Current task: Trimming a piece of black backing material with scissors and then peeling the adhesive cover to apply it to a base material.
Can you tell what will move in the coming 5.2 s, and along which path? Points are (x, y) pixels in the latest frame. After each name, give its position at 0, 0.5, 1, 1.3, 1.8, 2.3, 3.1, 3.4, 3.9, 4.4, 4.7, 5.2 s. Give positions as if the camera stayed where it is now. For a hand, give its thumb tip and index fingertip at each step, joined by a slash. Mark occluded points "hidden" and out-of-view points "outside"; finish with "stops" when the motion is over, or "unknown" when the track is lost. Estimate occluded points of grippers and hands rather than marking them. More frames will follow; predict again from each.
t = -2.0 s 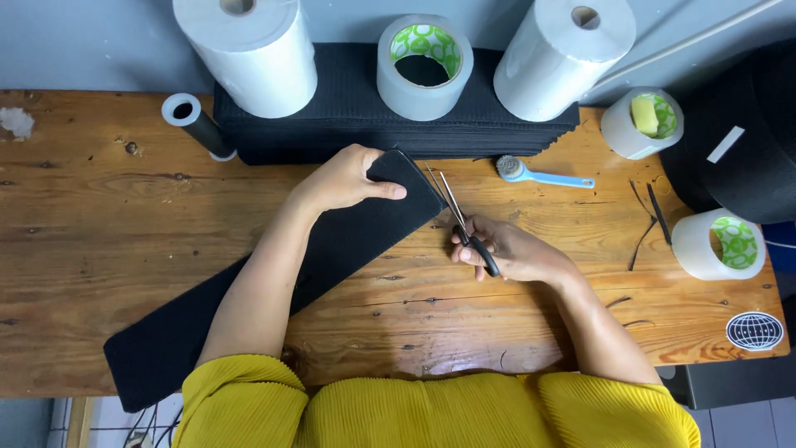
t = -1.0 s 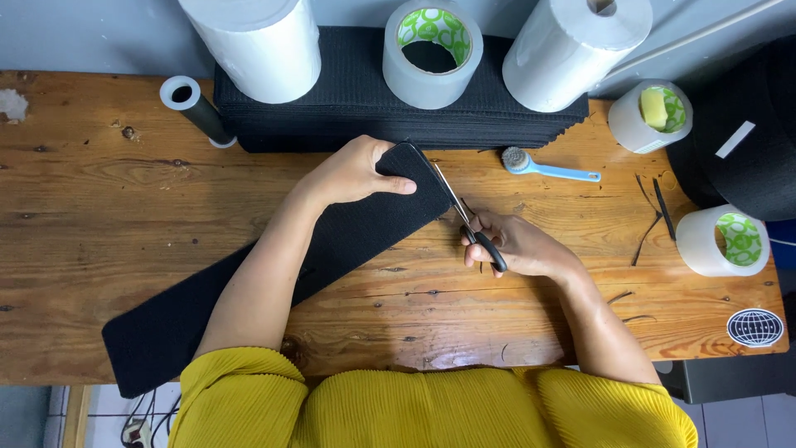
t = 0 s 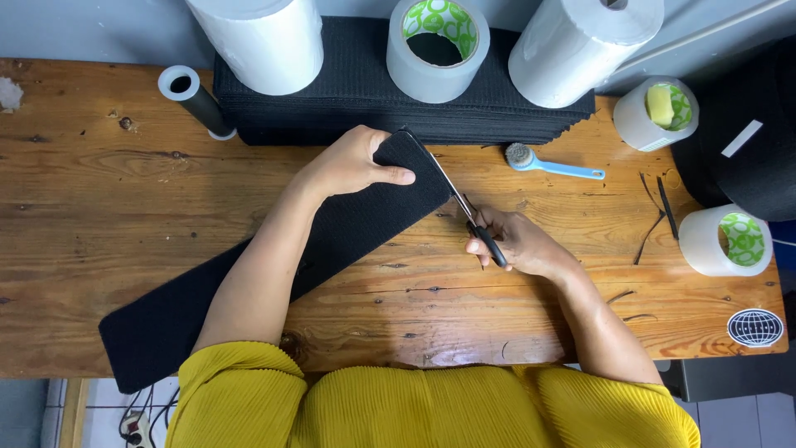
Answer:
left hand: (406, 179)/(403, 161) (410, 183)/(409, 161) (416, 192)/(420, 169) (409, 189)/(414, 163) (417, 196)/(422, 168) (418, 198)/(425, 173) (425, 205)/(429, 187) (425, 207)/(429, 190) (431, 214)/(430, 201) (447, 218)/(413, 205) (444, 216)/(426, 204) (435, 216)/(439, 197)

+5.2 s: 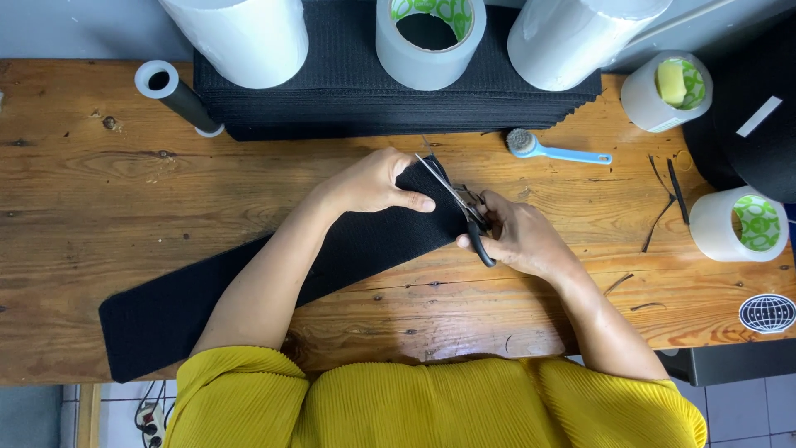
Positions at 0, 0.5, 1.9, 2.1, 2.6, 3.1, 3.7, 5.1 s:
black-handled scissors: (464, 208) (467, 215) (462, 208) (462, 208) (462, 208) (461, 205) (462, 205) (494, 176)
left hand: (433, 209)/(438, 188) (428, 211)/(433, 191) (435, 215)/(436, 197) (442, 217)/(442, 197) (446, 225)/(436, 208) (446, 226)/(437, 208) (449, 232)/(439, 213) (457, 227)/(422, 211)
right hand: (456, 241)/(476, 225) (453, 241)/(467, 228) (453, 240)/(472, 226) (448, 239)/(467, 224) (451, 238)/(469, 227) (452, 238)/(472, 227) (452, 238)/(472, 225) (466, 221)/(478, 196)

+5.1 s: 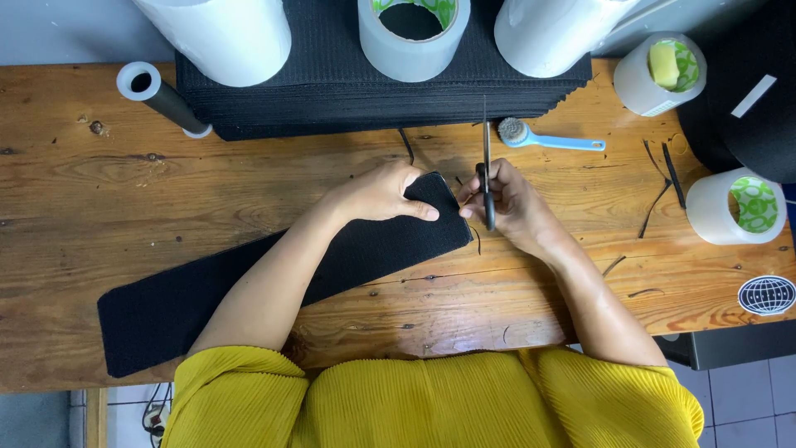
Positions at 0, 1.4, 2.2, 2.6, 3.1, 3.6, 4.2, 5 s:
long black fabric strip: (285, 269) (286, 268) (285, 269) (286, 268) (271, 259) (269, 254) stops
black-handled scissors: (486, 168) (480, 198) (480, 177) (468, 197) (451, 195) (471, 193) (462, 203) (460, 205)
left hand: (450, 221)/(414, 206) (437, 192)/(428, 206) (438, 189)/(406, 199) (441, 190)/(405, 197) (432, 182)/(413, 187) (432, 196)/(418, 199) stops
right hand: (461, 214)/(471, 188) (492, 235)/(498, 206) (467, 227)/(473, 202) (451, 222)/(462, 200) (436, 218)/(450, 201) (467, 230)/(479, 204) (472, 240)/(474, 207) (471, 239)/(477, 214)

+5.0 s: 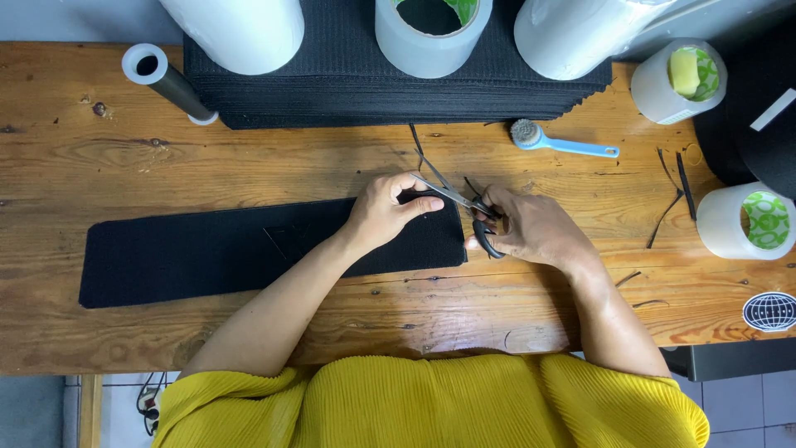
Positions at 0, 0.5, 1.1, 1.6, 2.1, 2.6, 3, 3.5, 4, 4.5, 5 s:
black-handled scissors: (469, 205) (466, 205) (471, 204) (475, 204) (470, 204) (476, 204) (475, 204) (502, 181) (492, 170) (480, 203) (473, 208)
right hand: (478, 241)/(486, 215) (469, 245)/(480, 219) (474, 243)/(492, 221) (482, 240)/(497, 217) (475, 243)/(489, 218) (486, 236)/(502, 217) (494, 236)/(509, 216) (501, 215)/(521, 205) (476, 209)/(484, 197) (494, 237)/(500, 213) (495, 243)/(496, 207)

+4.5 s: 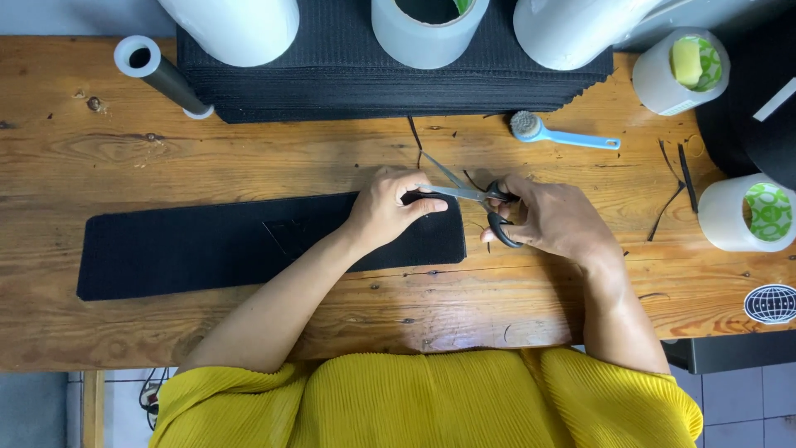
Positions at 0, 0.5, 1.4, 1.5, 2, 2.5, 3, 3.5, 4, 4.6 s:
black-handled scissors: (480, 197) (472, 202) (473, 202) (473, 201) (472, 202) (478, 202) (482, 201) (507, 172) (502, 172) (510, 169)
left hand: (446, 200)/(425, 202) (446, 203)/(423, 204) (446, 203)/(427, 203) (445, 203)/(425, 203) (446, 202)/(427, 203) (446, 209)/(429, 202) (445, 215)/(427, 204) (450, 213)/(427, 207) (444, 203)/(424, 205) (434, 182)/(412, 180)
right hand: (494, 231)/(500, 207) (495, 237)/(496, 201) (491, 232)/(494, 204) (491, 234)/(496, 204) (487, 236)/(495, 209) (500, 231)/(509, 204) (502, 222)/(508, 194) (508, 204)/(529, 190) (509, 200)/(518, 181) (470, 223)/(484, 179)

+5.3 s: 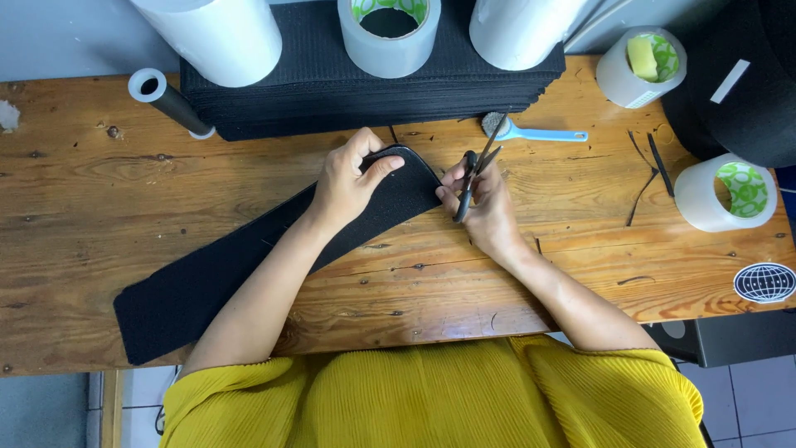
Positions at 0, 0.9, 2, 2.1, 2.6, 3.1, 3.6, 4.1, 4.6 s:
long black fabric strip: (280, 249) (270, 254) (262, 254) (260, 255) (271, 255) (269, 264) (266, 269) (267, 268) (258, 265)
black-handled scissors: (476, 169) (468, 183) (460, 172) (455, 173) (465, 179) (458, 171) (446, 181) (449, 186) (450, 175)
left hand: (400, 156)/(384, 161) (397, 172)/(382, 162) (390, 161)/(367, 156) (385, 155)/(361, 152) (400, 173)/(381, 161) (390, 148)/(389, 161) (382, 153)/(390, 137) (428, 186)/(417, 180) (418, 178)/(408, 171)
right hand: (437, 191)/(456, 176) (422, 196)/(445, 181) (419, 197)/(440, 181) (419, 202)/(438, 182) (425, 189)/(445, 179) (426, 189)/(444, 178) (421, 194)/(438, 183) (424, 191)/(441, 181) (423, 205)/(440, 178)

